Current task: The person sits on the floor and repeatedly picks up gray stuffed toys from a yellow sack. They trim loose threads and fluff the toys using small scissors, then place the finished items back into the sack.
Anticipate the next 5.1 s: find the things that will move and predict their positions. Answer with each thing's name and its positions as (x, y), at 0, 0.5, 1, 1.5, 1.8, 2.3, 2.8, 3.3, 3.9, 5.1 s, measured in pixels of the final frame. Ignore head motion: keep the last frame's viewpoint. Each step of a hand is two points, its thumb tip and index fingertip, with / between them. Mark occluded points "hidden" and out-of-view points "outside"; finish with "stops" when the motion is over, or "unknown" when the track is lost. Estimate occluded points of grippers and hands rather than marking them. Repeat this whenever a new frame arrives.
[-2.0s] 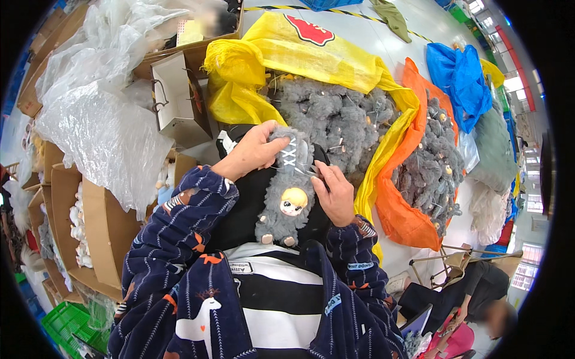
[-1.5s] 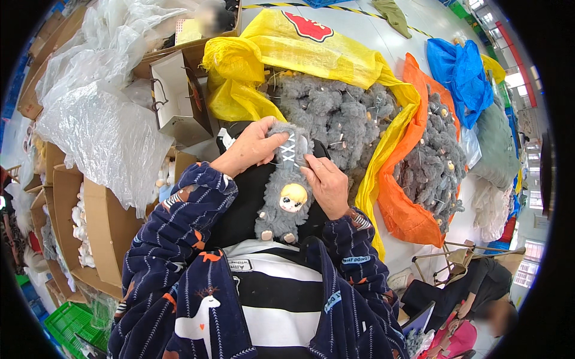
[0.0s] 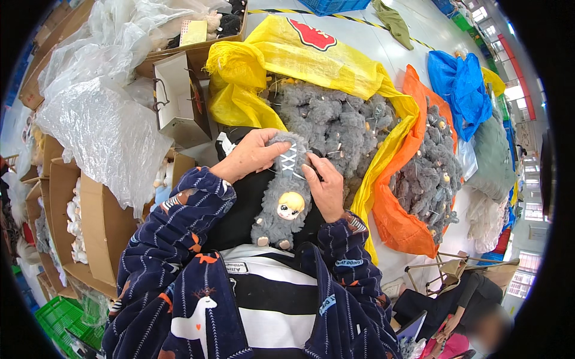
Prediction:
small dark thread scissors: (312, 164) (313, 154) (307, 174) (308, 174) (338, 168) (309, 173) (333, 158) (351, 169) (310, 176) hidden
left hand: (289, 146)/(291, 147) (290, 146)/(292, 148) (290, 145)/(291, 149) (290, 145)/(290, 148) (290, 145)/(291, 148) (290, 145)/(290, 149) (290, 145)/(290, 149) (292, 146)/(291, 149) (290, 145)/(291, 148) (288, 226)/(293, 203)
right hand: (306, 168)/(310, 156) (308, 162)/(313, 152) (303, 179)/(307, 164) (296, 174)/(303, 165) (325, 169)/(321, 171) (305, 180)/(309, 165) (312, 164)/(314, 155) (335, 169)/(336, 168) (306, 180)/(311, 165) (359, 156)/(350, 153)

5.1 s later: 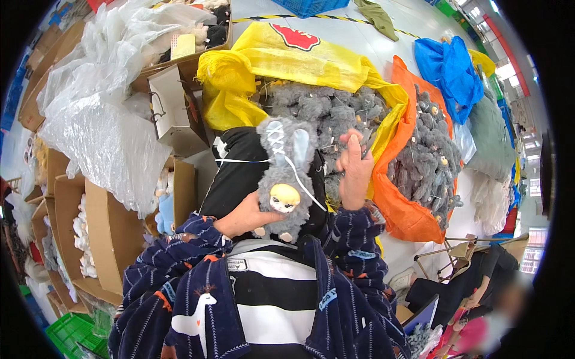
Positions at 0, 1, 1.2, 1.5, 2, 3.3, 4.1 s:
gray plush bunny doll with laced ear: (286, 181) (297, 177) (286, 168) (282, 161) (293, 165) (285, 173) (288, 177)
small dark thread scissors: hidden hidden (349, 170) (317, 180) (328, 165) (292, 184) (286, 193)
left hand: (284, 218)/(287, 195) (288, 208)/(286, 188) (284, 203)/(283, 184) (285, 199)/(286, 184) (286, 196)/(284, 176) (285, 203)/(285, 181) (286, 208)/(286, 183)
right hand: (345, 142)/(336, 140) (340, 155)/(331, 152) (333, 169)/(329, 161) (299, 181)/(302, 174) (313, 158)/(311, 151) (292, 197)/(293, 164) (287, 203)/(289, 177)

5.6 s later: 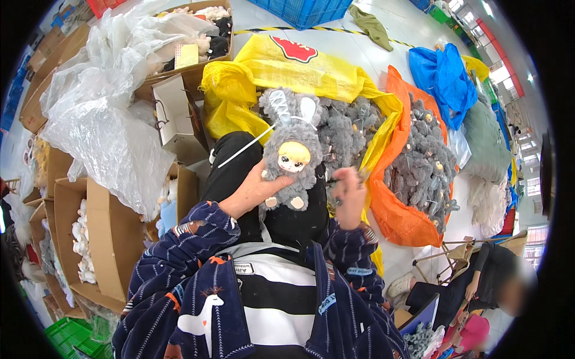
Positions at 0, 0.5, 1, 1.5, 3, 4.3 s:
gray plush bunny doll with laced ear: (292, 148) (285, 148) (280, 140) (261, 142) hidden hidden
gray plush bunny doll with laced ear: hidden hidden hidden hidden (337, 135) (297, 156)
small dark thread scissors: hidden (323, 177) (303, 192) hidden hidden (332, 182)
left hand: (291, 179)/(290, 160) (284, 177)/(283, 162) (280, 164)/(282, 155) (258, 154)/(264, 142) (286, 171)/(290, 168) (293, 188)/(291, 165)
right hand: (344, 173)/(340, 170) (308, 176)/(307, 176) (292, 192)/(290, 185) (307, 200)/(310, 187) (322, 152)/(328, 155) (326, 177)/(321, 182)

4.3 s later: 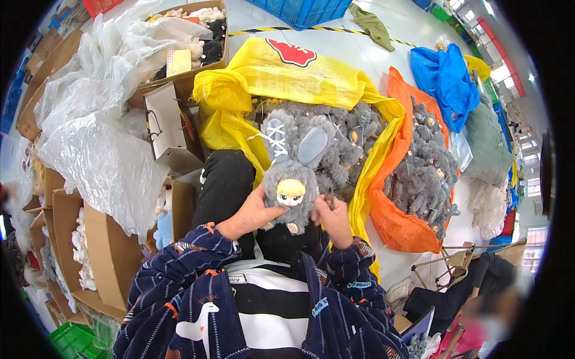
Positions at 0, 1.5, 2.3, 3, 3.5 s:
gray plush bunny doll with laced ear: (292, 178) (282, 159) (277, 168) (393, 165) (428, 153)
small dark thread scissors: (329, 201) (293, 225) (313, 212) hidden hidden
left hand: (288, 208)/(287, 183) (269, 177)/(267, 151) (283, 190)/(268, 159) (270, 173)/(274, 165) (278, 186)/(282, 184)
right hand: (322, 196)/(317, 200) (292, 220)/(292, 211) (297, 213)/(303, 193) (404, 198)/(398, 191) (334, 180)/(342, 178)

